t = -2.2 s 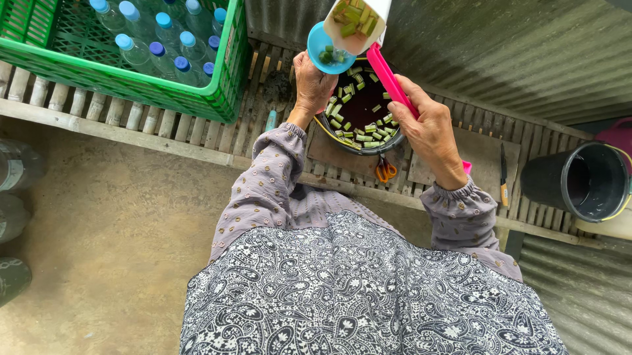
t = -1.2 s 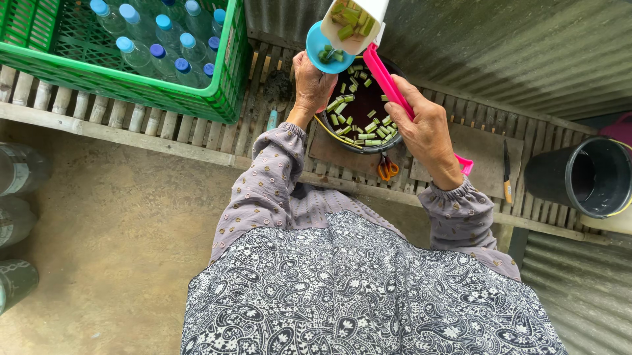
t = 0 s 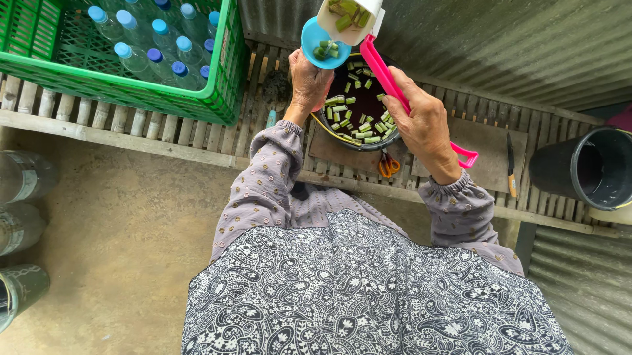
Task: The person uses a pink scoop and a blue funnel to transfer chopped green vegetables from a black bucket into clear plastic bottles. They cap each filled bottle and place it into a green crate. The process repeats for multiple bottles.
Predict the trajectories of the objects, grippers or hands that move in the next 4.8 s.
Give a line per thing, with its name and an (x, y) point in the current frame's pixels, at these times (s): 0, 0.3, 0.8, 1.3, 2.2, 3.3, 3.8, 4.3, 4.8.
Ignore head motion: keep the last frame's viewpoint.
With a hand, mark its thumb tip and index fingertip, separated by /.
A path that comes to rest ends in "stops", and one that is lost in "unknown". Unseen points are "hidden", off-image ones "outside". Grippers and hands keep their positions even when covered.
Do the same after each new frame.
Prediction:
white scoop with pink handle: (368, 46) (366, 48) (365, 50) (365, 50) (362, 51) (358, 58) (382, 97) (376, 109) (402, 52)
right hand: (385, 98)/(393, 67) (383, 100)/(391, 68) (383, 102)/(391, 71) (383, 101)/(390, 71) (382, 101)/(388, 68) (384, 107)/(385, 78) (390, 122)/(392, 108) (385, 133)/(385, 119) (417, 105)/(419, 79)

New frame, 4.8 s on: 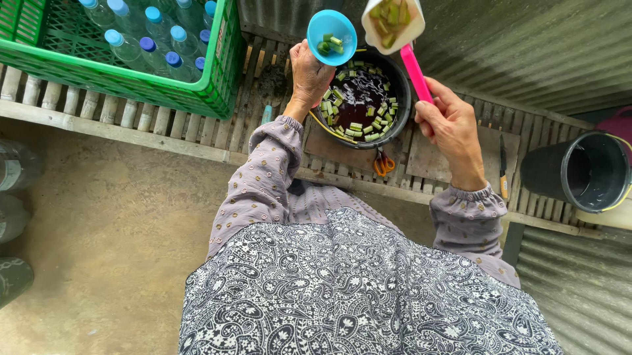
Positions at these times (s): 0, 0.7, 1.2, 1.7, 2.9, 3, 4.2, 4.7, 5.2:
white scoop with pink handle: (407, 49) (374, 42) (371, 44) (371, 44) (367, 103) stops
blue funnel: (332, 37) (329, 41) (330, 42) (331, 42) (319, 46) (318, 49) (322, 63) (334, 55) (346, 100)
clear plastic bottle: (320, 97) hidden hidden hidden hidden hidden hidden (305, 83) (302, 94)
left hand: (337, 54)/(335, 52) (338, 54)/(333, 53) (339, 52)/(333, 52) (338, 52)/(333, 52) (329, 63)/(324, 57) (329, 65)/(323, 59) (330, 83)/(320, 68) (328, 79)/(318, 65) (319, 80)/(311, 75)
right hand: (420, 103)/(422, 77) (389, 96)/(398, 65) (387, 98)/(395, 67) (386, 98)/(395, 65) (371, 134)/(375, 119) (368, 136)/(374, 119) (325, 94)/(325, 78) (332, 87)/(336, 76) (351, 110)/(350, 110)

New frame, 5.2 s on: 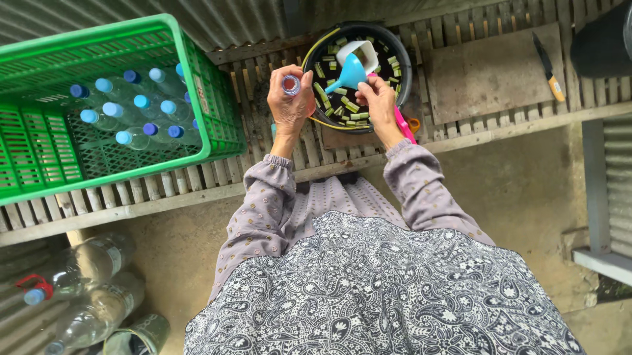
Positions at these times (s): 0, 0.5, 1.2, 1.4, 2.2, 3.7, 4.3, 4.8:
blue funnel: (351, 73) (342, 107) (376, 95) (429, 99) (404, 112) hidden hidden (401, 133)
clear plastic bottle: (300, 97) (304, 95) (308, 97) (299, 98) (312, 72) (325, 111) (313, 121) (314, 119)
pale blue bottle cap: hidden hidden hidden hidden (398, 91) (331, 102) stops
left hand: (309, 74)/(300, 74) (311, 75)/(302, 75) (310, 76)/(301, 76) (297, 76)/(289, 73) (302, 51)/(295, 51) (350, 98)/(339, 83) stops
right hand: (360, 81)/(359, 81) (352, 109)/(350, 110) (390, 102)/(389, 104) (440, 102)/(443, 94) (414, 114)/(414, 110) (335, 114)/(316, 99) (338, 113)/(326, 106) (339, 117)/(323, 102)

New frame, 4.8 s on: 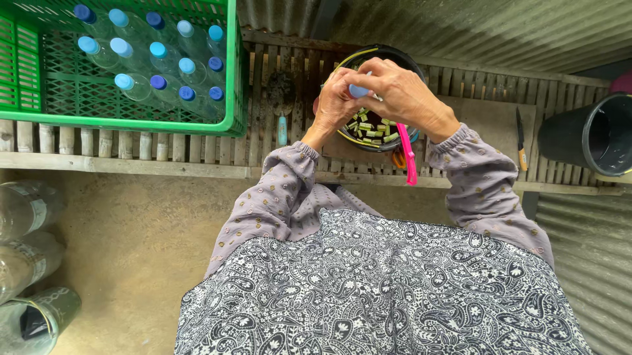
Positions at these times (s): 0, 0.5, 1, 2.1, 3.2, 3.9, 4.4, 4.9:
clear plastic bottle: (326, 104) (341, 100) (340, 98) (265, 52) outside (51, 18) (57, 19) (77, 28)
pale blue bottle cap: (358, 89) (353, 87) (356, 87) (233, 20) outside outside outside (44, 6)
left hand: (371, 95)/(363, 79) (366, 92)/(360, 75) (354, 116)/(340, 82) (265, 90)/(237, 44) (7, 24)/outside outside/(7, 14) outside outside/(2, 3)
right hand: (359, 103)/(349, 84) (355, 98)/(346, 72) (354, 102)/(351, 73) (208, 46)/(202, 18) outside outside outside (26, 6)/outside

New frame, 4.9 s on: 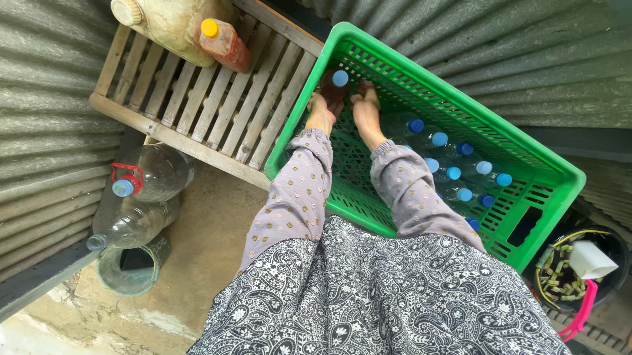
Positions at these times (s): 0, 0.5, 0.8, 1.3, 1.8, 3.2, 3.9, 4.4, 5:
clear plastic bottle: (389, 151) (389, 151) (389, 151) (389, 151) hidden (466, 193) (581, 317) (550, 332) (544, 310)
light blue bottle cap: (397, 151) (397, 151) (397, 151) (397, 151) hidden (484, 181) (610, 323) (583, 343) (609, 352)
left hand: (312, 86)/(328, 77) (315, 85)/(326, 80) (324, 84)/(330, 82) (357, 108)/(348, 98) (418, 155)/(411, 129) (473, 180)/(476, 148) (574, 308)/(585, 284) (543, 345)/(578, 312) (560, 331)/(591, 320)
right hand: (354, 93)/(360, 75) (337, 89)/(350, 68) (340, 88)/(350, 70) (360, 115)/(377, 93) (426, 163)/(441, 146) (478, 180)/(496, 170) (593, 307)/(621, 314) (570, 333)/(587, 334) (603, 344)/(610, 342)

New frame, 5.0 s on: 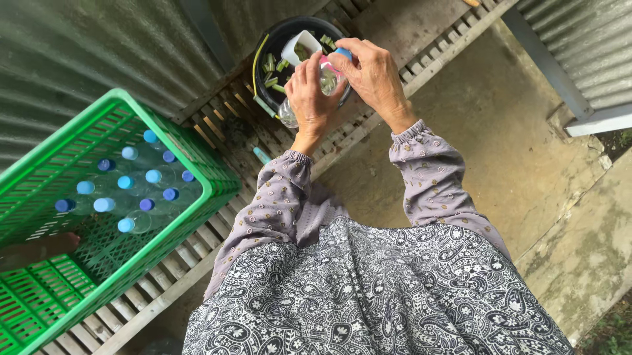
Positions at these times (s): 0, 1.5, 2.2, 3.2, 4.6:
blue funnel: hidden (377, 39) (377, 39) outside (295, 12)
clear plastic bottle: (307, 93) (327, 27) (301, 28) (332, 41) (309, 67)
light blue bottle cap: (342, 56) outside hidden hidden hidden
left hand: (342, 79)/(317, 52) (355, 26)/(316, 7) (317, 24)/(274, 16) (347, 30)/(324, 9) (316, 46)/(302, 39)
right hand: (331, 60)/(340, 45) outside (357, 23)/(359, 11) (374, 4)/outside (314, 38)/(315, 23)

